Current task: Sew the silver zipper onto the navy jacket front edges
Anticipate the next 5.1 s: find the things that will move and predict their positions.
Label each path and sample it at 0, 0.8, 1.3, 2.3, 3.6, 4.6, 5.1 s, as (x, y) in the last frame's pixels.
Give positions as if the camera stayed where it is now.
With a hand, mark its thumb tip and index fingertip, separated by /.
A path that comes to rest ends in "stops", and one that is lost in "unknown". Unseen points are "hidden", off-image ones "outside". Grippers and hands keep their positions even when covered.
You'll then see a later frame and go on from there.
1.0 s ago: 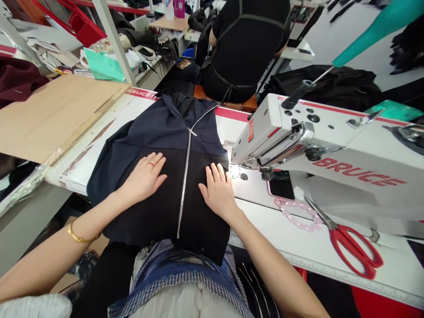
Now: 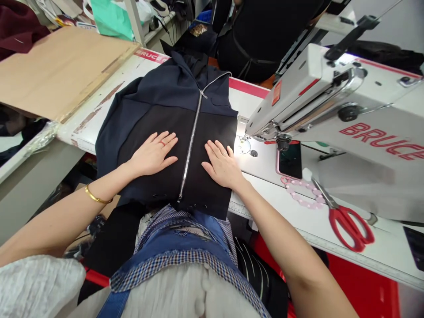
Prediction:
left hand: (176, 157)/(178, 139) (165, 131)/(168, 120) (176, 121)/(174, 108) (148, 95)/(148, 92) (141, 95)/(143, 94) stops
right hand: (203, 163)/(206, 146) (201, 144)/(207, 127) (216, 135)/(217, 125) (221, 134)/(221, 123) (203, 131)/(201, 135) (219, 170)/(215, 182) (193, 170)/(192, 175)

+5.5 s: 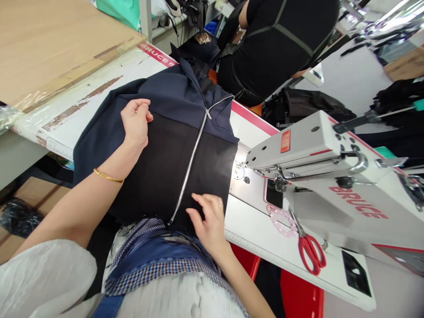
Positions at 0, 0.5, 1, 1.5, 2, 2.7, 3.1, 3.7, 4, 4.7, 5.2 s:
navy and black jacket with silver zipper: (169, 146) (169, 146) (169, 146) (169, 146) (169, 146) (169, 146) (169, 146) (170, 154) (173, 150) (174, 146) (174, 154)
left hand: (147, 106)/(150, 102) (146, 106)/(152, 103) (187, 147)/(190, 133) unknown
right hand: (194, 206)/(193, 199) (228, 214)/(222, 231) (201, 153)/(202, 142) (197, 158)/(195, 155) (193, 152)/(190, 156) (194, 154)/(191, 158) (213, 150)/(210, 153) (206, 170)/(207, 155) (206, 178)/(211, 163) (212, 164)/(209, 157) (208, 140)/(204, 139)

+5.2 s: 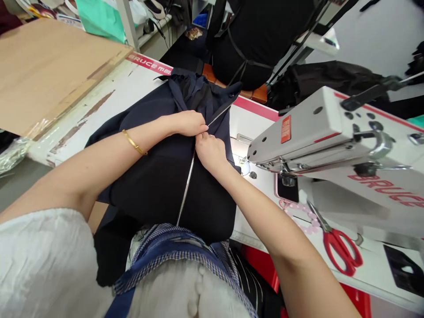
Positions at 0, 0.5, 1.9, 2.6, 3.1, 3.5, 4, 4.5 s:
navy and black jacket with silver zipper: (172, 159) (174, 167) (161, 166) (155, 164) (156, 165) (153, 168) (152, 170) (162, 156)
left hand: (207, 128)/(200, 133) (215, 138)/(207, 140) (183, 225)/(174, 233) (181, 248)/(181, 247) unknown
right hand: (203, 140)/(200, 139) (209, 139)/(209, 139) (189, 256)/(183, 256) (191, 250)/(186, 250) (215, 123)/(211, 124) (188, 159)/(184, 153) (192, 233)/(186, 219) (182, 279)/(185, 251)

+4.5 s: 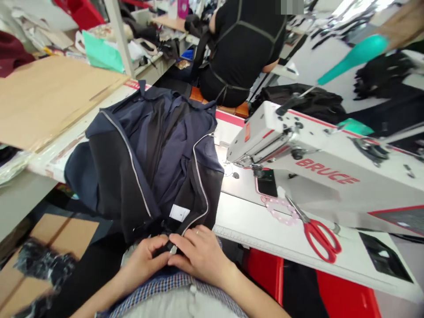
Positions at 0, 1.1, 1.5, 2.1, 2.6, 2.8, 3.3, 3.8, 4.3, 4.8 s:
navy and black jacket with silver zipper: (152, 159) (168, 160) (175, 165) (196, 166) (170, 170) (160, 172) (158, 162) (169, 159) stops
red-handled scissors: (313, 230) (313, 230) (313, 230) (313, 230) (313, 230) (313, 230) (313, 230) (313, 230) (312, 227) (263, 292)
left hand: (175, 253)/(173, 259) (224, 240)/(224, 247) (236, 245)/(232, 253) (225, 242)/(231, 245) (181, 259)/(187, 262) (163, 279)/(165, 284) (184, 238)/(187, 241) (225, 226)/(227, 230) (219, 225)/(220, 229) (220, 222)/(219, 222)
right hand: (169, 263)/(173, 241) (235, 245)/(229, 239) (250, 255)/(240, 248) (242, 252)/(236, 237) (222, 218)/(214, 211) (208, 164)/(204, 159) (191, 237)/(190, 226) (234, 230)/(226, 229) (317, 239)/(321, 230) (267, 301)/(265, 303)

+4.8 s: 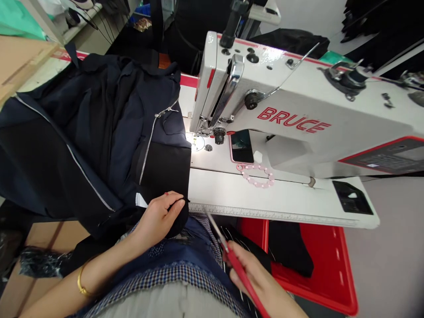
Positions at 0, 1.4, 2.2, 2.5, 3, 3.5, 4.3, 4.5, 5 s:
navy and black jacket with silver zipper: (99, 141) (97, 140) (98, 141) (98, 141) (98, 143) (95, 148) (98, 150) (85, 146) (82, 144)
red-handled scissors: (232, 256) (223, 257) (219, 272) (218, 273) (231, 260) (287, 188) stops
left hand: (183, 200)/(186, 201) (179, 212)/(185, 209) (171, 223)/(179, 223) (172, 224)/(177, 224) (167, 216)/(168, 217) (169, 213)/(169, 210) (167, 274)/(155, 267) (150, 273)/(122, 278) (133, 233)/(134, 229)
right hand: (232, 266)/(234, 266) (216, 262)/(227, 275) (216, 287)/(207, 271) (213, 287)/(206, 291) (227, 265)/(226, 269) (290, 192)/(295, 186) (160, 257)/(175, 252) (149, 268)/(172, 267) (166, 205)/(177, 218)

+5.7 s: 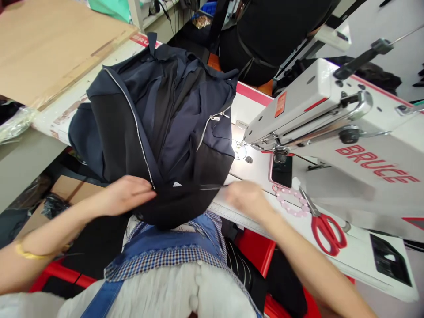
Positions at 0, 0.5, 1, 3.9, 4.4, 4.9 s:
navy and black jacket with silver zipper: (162, 133) (158, 136) (152, 133) (139, 132) (156, 136) (170, 135)
left hand: (159, 200)/(141, 209) (126, 177)/(127, 188) (122, 177)/(125, 182) (176, 125)/(187, 110) unknown

